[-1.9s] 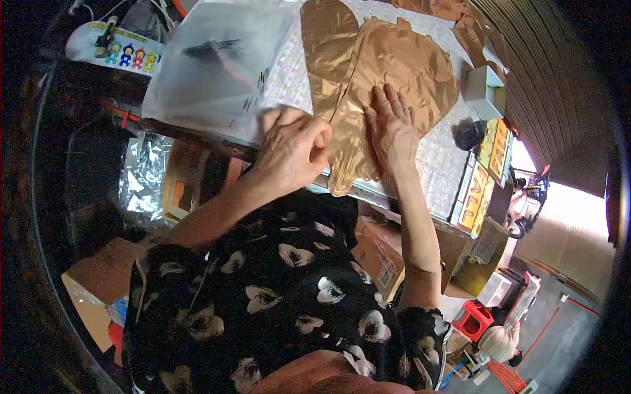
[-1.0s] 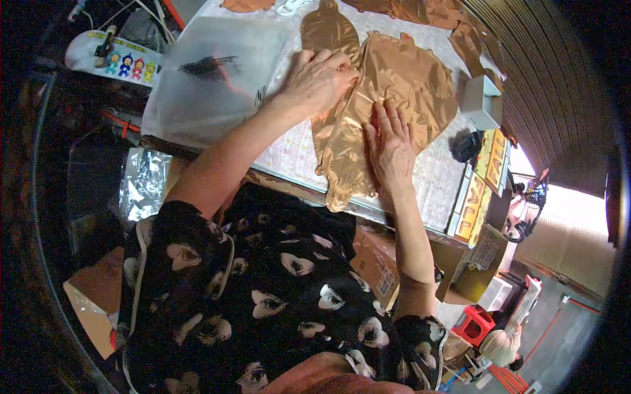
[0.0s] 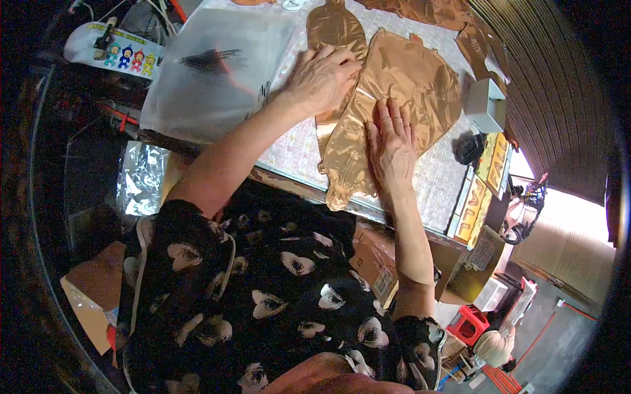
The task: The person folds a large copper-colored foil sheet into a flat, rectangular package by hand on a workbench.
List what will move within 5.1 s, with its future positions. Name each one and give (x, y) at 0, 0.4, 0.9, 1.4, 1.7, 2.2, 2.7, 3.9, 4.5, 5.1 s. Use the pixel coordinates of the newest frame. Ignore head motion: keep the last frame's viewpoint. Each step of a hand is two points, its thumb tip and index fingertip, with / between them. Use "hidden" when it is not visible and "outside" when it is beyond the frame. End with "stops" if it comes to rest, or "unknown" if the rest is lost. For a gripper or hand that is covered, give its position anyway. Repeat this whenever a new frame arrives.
large copper foil balloon sheet: (381, 98) (382, 95) (382, 100) (381, 99) (381, 98) (381, 98) (383, 97) (399, 107) stops
left hand: (352, 80)/(356, 68) (378, 32)/(362, 23) (382, 52)/(363, 28) (391, 45)/(379, 34) (386, 42)/(380, 30) (382, 42)/(382, 31) (329, 55)/(315, 39) (377, 81)/(377, 72) (368, 70)/(384, 60) (371, 80)/(386, 65)

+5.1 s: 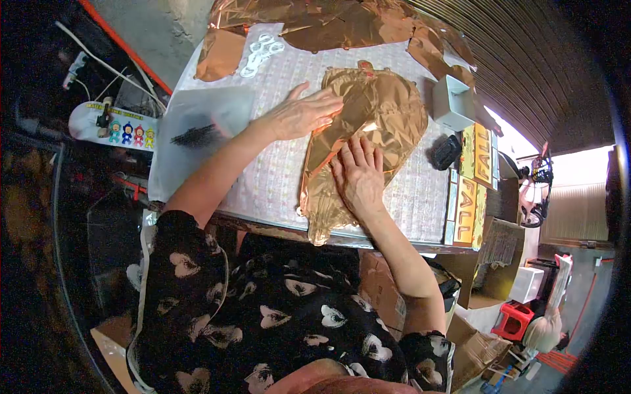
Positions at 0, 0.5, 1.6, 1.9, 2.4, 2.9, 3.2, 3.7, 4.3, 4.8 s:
large copper foil balloon sheet: (357, 136) (356, 137) (350, 140) (349, 141) (345, 143) (344, 142) (350, 136) (357, 136) (359, 135) (363, 137)
left hand: (328, 121)/(340, 102) (326, 121)/(339, 104) (327, 122)/(341, 107) (328, 122)/(341, 106) (331, 144)/(340, 107) (328, 144)/(340, 106) (326, 144)/(339, 102) (326, 111)/(336, 73) (360, 114)/(363, 84) (362, 118)/(367, 91)
right hand: (336, 161)/(346, 144) (336, 162)/(347, 141) (316, 198)/(316, 174) (312, 210)/(307, 182) (311, 221)/(299, 196) (303, 224)/(290, 198) (322, 187)/(314, 161) (322, 195)/(312, 170) stops

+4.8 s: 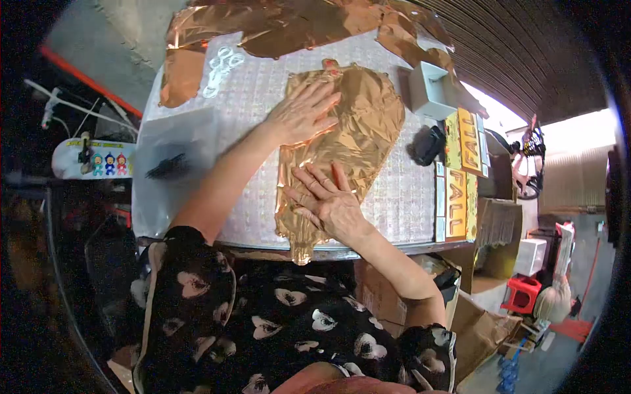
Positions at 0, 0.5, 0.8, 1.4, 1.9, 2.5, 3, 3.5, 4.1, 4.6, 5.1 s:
large copper foil balloon sheet: (335, 144) (337, 148) (336, 148) (334, 145) (332, 153) (327, 153) (325, 153) (323, 154) (323, 156) (324, 149) (327, 155)
right hand: (297, 210)/(288, 187) (376, 105)/(390, 103) (377, 80)/(397, 83) (359, 65)/(363, 68) (356, 131)/(359, 106) (346, 128)/(349, 102) (340, 128)/(345, 100) (340, 128)/(341, 100) (340, 130)/(340, 106) stops

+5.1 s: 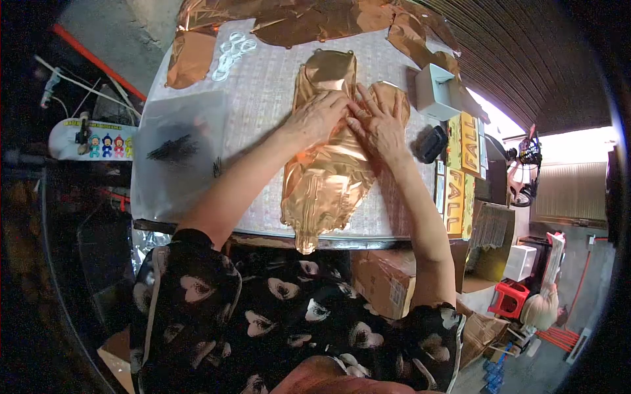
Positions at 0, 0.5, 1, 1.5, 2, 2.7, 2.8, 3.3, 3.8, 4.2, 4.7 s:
right hand: (348, 120)/(350, 100) (360, 99)/(354, 87) (337, 69)/(342, 43) (346, 53)/(352, 29) (369, 100)/(350, 88) (357, 90)/(356, 68) (353, 99)/(356, 74) (343, 163)/(340, 150) (302, 226)/(292, 200) (323, 207)/(321, 193) (391, 132)/(401, 134)

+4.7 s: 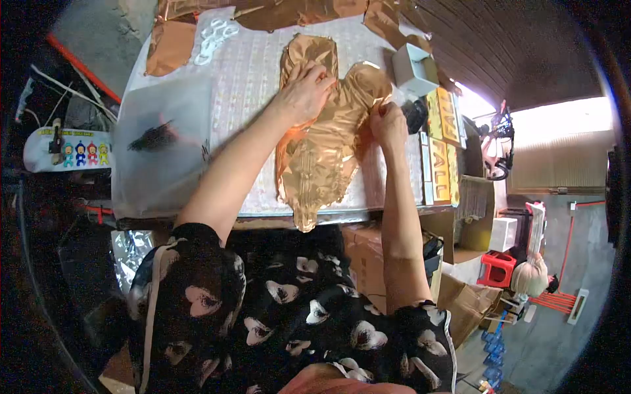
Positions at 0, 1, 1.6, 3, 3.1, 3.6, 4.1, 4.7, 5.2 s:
large copper foil balloon sheet: (327, 126) (315, 125) (313, 125) (307, 128) (306, 131) (309, 133) (308, 135) (309, 139) (310, 132)
left hand: (328, 92)/(333, 79) (322, 94)/(331, 68) (322, 91)/(337, 66) (341, 77)/(334, 65) (337, 76)/(331, 65) (338, 81)/(332, 65) stops
right hand: (374, 107)/(383, 109) (338, 102)/(345, 86) (324, 107)/(335, 87) (322, 105)/(334, 85) (326, 105)/(333, 85) (331, 113)/(332, 91) (309, 178)/(327, 151) (317, 200)/(340, 172) (309, 118)/(337, 92)

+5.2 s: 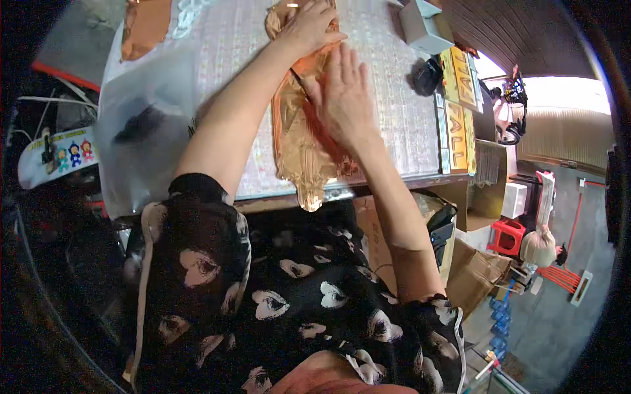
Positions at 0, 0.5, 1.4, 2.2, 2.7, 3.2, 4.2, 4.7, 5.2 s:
large copper foil balloon sheet: (311, 97) (309, 89) stops
left hand: (343, 37)/(334, 20) (345, 36)/(337, 16) (338, 33)/outside (345, 43)/(338, 13) (347, 43)/(338, 13) outside outside outside (293, 8)/outside
right hand: (308, 81)/(340, 50) (287, 100)/(314, 61) (287, 100)/(304, 62) (293, 134)/(305, 91) (294, 93)/(325, 56) unknown

